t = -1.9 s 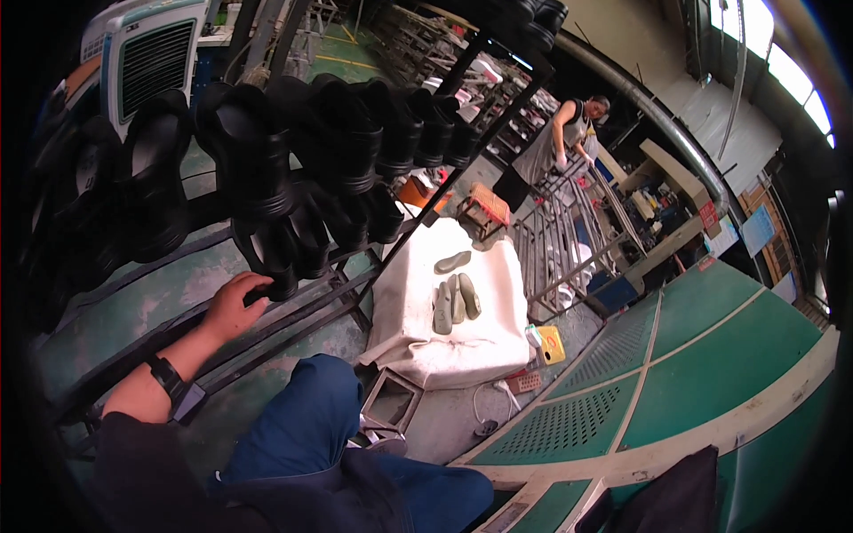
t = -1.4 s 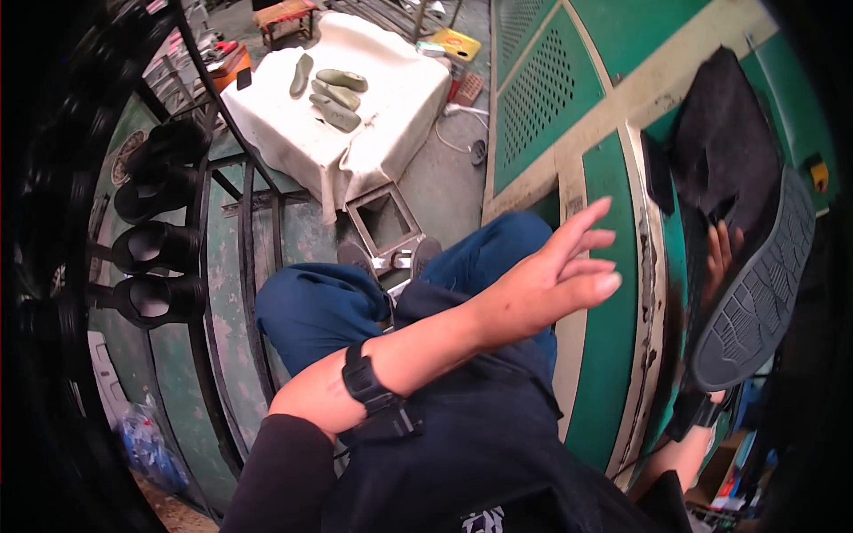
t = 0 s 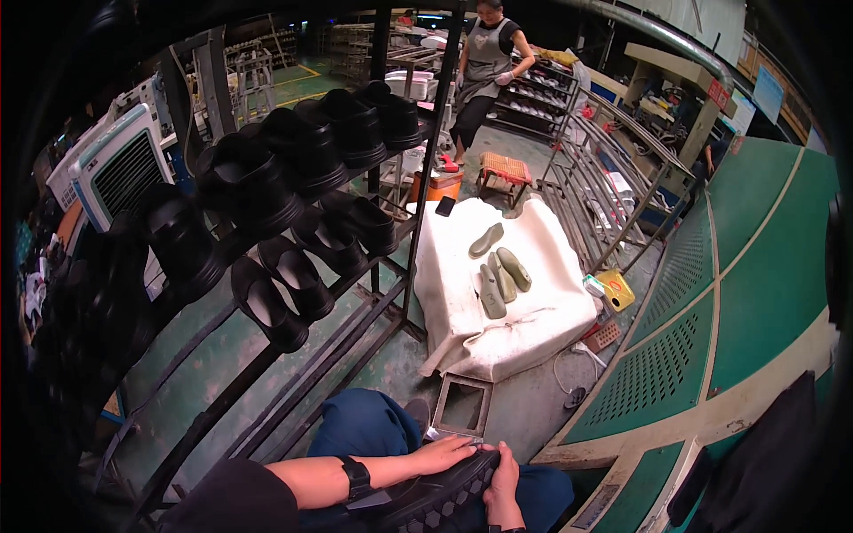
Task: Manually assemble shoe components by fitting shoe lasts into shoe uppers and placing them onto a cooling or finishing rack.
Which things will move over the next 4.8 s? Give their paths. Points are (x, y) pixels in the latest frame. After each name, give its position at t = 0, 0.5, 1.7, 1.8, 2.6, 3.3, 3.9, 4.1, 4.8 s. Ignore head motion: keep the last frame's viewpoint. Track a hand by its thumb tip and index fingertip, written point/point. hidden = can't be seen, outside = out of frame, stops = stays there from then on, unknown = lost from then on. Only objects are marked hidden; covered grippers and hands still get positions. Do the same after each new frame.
black slip-on shoe: (446, 496) (431, 495) (432, 497) (441, 487) (423, 490) (433, 495) (426, 485) (424, 484) (417, 500)
left hand: (472, 447)/(472, 440) (456, 415)/(470, 428) (461, 435)/(478, 443) (445, 445)/(458, 457) (409, 479)/(431, 497) (412, 480)/(439, 500) (380, 476)/(402, 491) (391, 478)/(414, 494) (365, 502)/(421, 493)
right hand: (504, 443)/(484, 448) (472, 437)/(462, 434) (482, 446)/(467, 442) (508, 428)/(488, 425) (497, 439)/(481, 424) (504, 444)/(489, 428) (474, 436)/(480, 414) (469, 433)/(475, 415) (479, 426)/(470, 418)

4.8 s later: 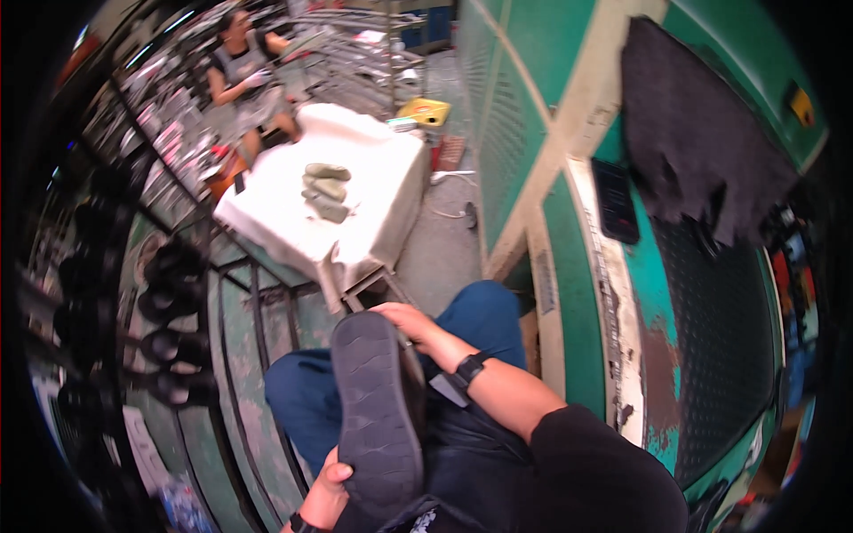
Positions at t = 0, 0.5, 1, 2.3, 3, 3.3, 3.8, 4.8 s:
black slip-on shoe: (378, 413) (209, 403) (279, 434) (182, 419) (188, 432) stops
black slip-on shoe: hidden hidden hidden hidden (711, 226) (696, 218) (696, 286) (452, 388)
olive green shoe last: (413, 366) (381, 295) (340, 185) stops
olive green shoe last: hidden hidden hidden hidden hidden (704, 189) (702, 238) hidden
left hand: (333, 453)/(373, 406) (238, 464)/(230, 383) (294, 475)/(206, 444) (219, 413)/(212, 415) (194, 383)/(183, 378) (296, 363)/(289, 352) (300, 363)/(297, 356) (406, 382)/(439, 359)
right hand: (380, 312)/(370, 312) (381, 297)/(352, 301) (303, 354)/(287, 391) (292, 386)/(281, 375) (704, 207)/(715, 200) (694, 194)/(696, 196) (695, 266)/(701, 262) (492, 271)/(463, 278)

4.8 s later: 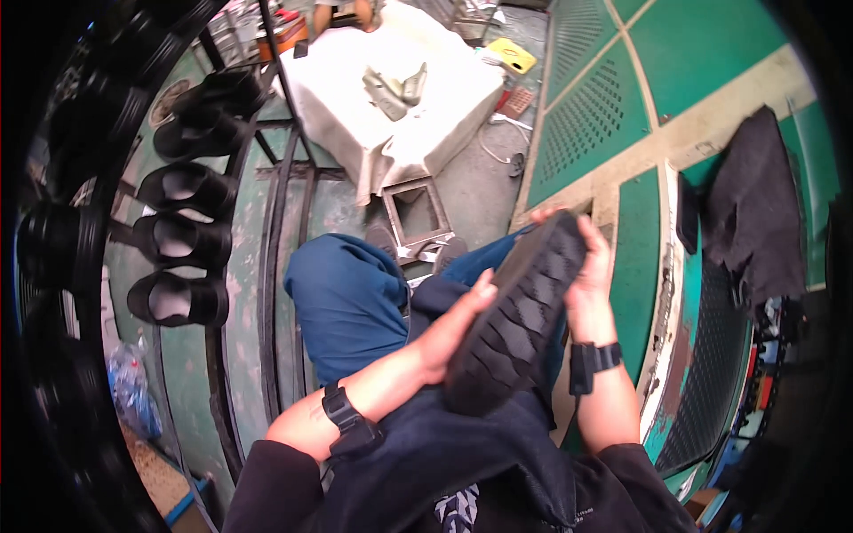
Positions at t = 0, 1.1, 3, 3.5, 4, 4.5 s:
black slip-on shoe: (517, 313) (418, 319) (408, 320) (292, 326) (313, 331) (319, 410)
olive green shoe last: hidden hidden (376, 264) (364, 168) (394, 64) (394, 64)
left hand: (489, 293)/(511, 280) (407, 223)/(419, 234) (360, 361)/(398, 322) (298, 443)/(316, 290) (343, 427)/(230, 337) (368, 406)/(347, 398)
right hand: (585, 217)/(555, 212) (412, 235)/(403, 242) (430, 225)/(416, 231) (433, 178)/(398, 168) (381, 237)/(331, 298) (344, 356)/(321, 361)

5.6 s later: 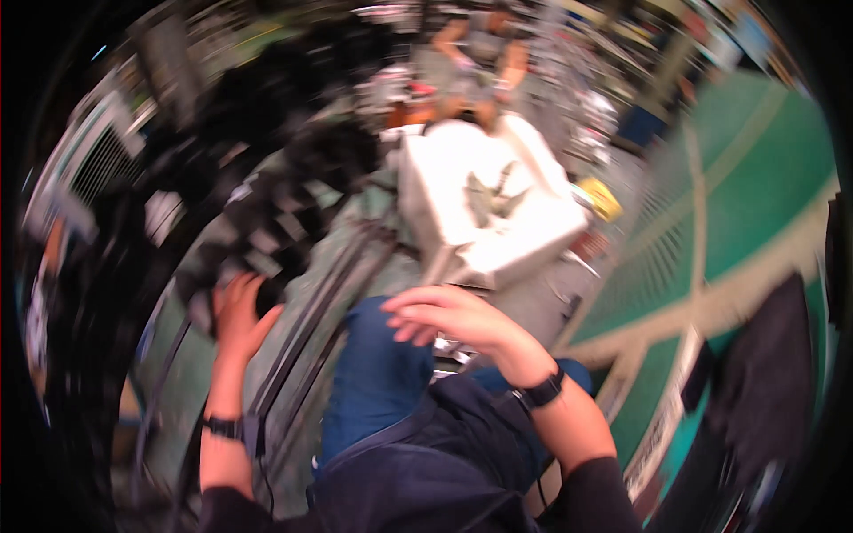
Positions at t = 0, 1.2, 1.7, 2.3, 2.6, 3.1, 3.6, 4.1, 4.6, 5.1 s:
black slip-on shoe: (220, 300) hidden hidden (212, 316) stops
black slip-on shoe: hidden (722, 454) (720, 454) (702, 472) (707, 478) (555, 405) (446, 390) (443, 396) (442, 393) (431, 385)
left hand: (276, 312)/(259, 280) (374, 296)/(380, 291) (372, 297)/(378, 290) (384, 307)/(388, 297) (468, 345)/(482, 329) (524, 424)/(544, 358) (432, 368)/(440, 363) (462, 339)/(466, 349) (468, 331)/(470, 330) (437, 298)/(454, 311)
right hand: (405, 310)/(388, 311) (733, 437)/(737, 461) (735, 434)/(735, 446) (722, 456)/(718, 459) (737, 464)/(728, 464) (660, 349)/(633, 328) (506, 336)/(495, 338) (502, 335)/(489, 335) (496, 340)/(477, 342) (473, 320)/(454, 322)

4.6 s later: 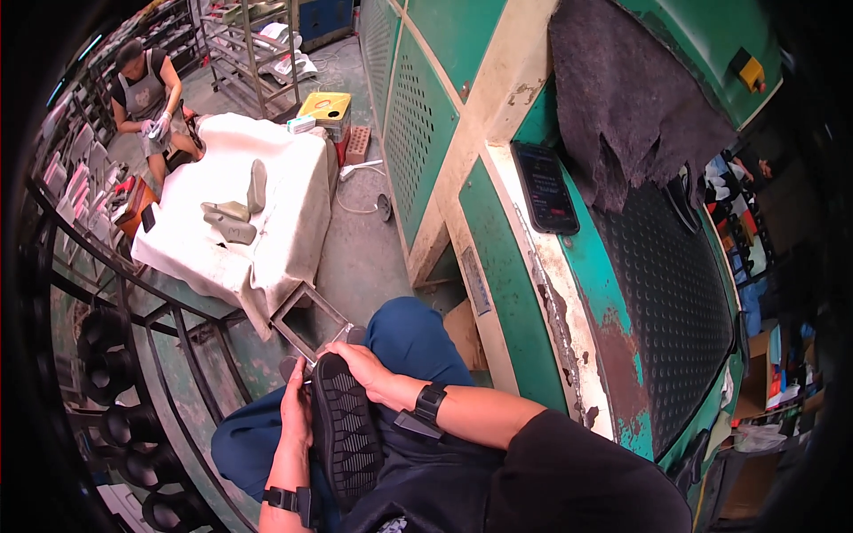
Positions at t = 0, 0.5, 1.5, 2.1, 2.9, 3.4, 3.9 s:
black slip-on shoe: (345, 429) (331, 431) (325, 445) (301, 422) (326, 445) (180, 489) outside
olive green shoe last: hidden hidden hidden hidden (336, 384) (308, 353) (219, 207)
left hand: (298, 371)/(308, 356) (257, 367)/(284, 353) (256, 382)/(280, 369) (244, 439)/(294, 423) (307, 484)/(316, 453) outside/(218, 467) outside/(225, 518)
right hand: (331, 344)/(322, 359) (291, 359)/(285, 373) (285, 375)/(275, 383) (302, 328)/(288, 328) (295, 344)/(286, 354) (360, 379)/(311, 394) (221, 324)/(215, 339)

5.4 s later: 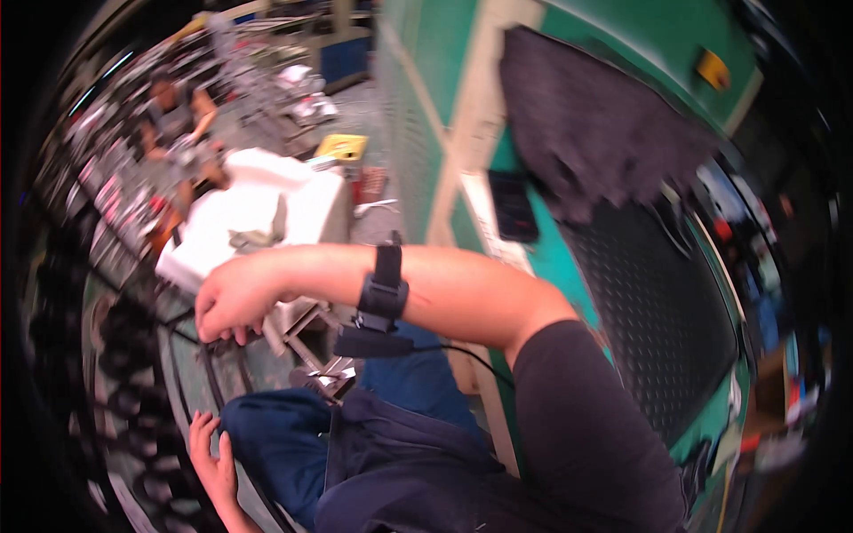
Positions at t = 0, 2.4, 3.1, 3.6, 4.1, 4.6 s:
black slip-on shoe: (673, 224) hidden (367, 381) (339, 419) (337, 432) (332, 437)
left hand: (223, 439)/(215, 426) (344, 353)/(344, 301) (325, 389)/(345, 386) (298, 354)/(299, 350) (322, 368)/(328, 363) (312, 375)/(328, 366)
right hand: (212, 335)/(216, 334) (548, 229)/(529, 227) (366, 314)/(359, 314) (320, 343)/(313, 352) (322, 366)/(313, 374) (316, 388)/(309, 379)

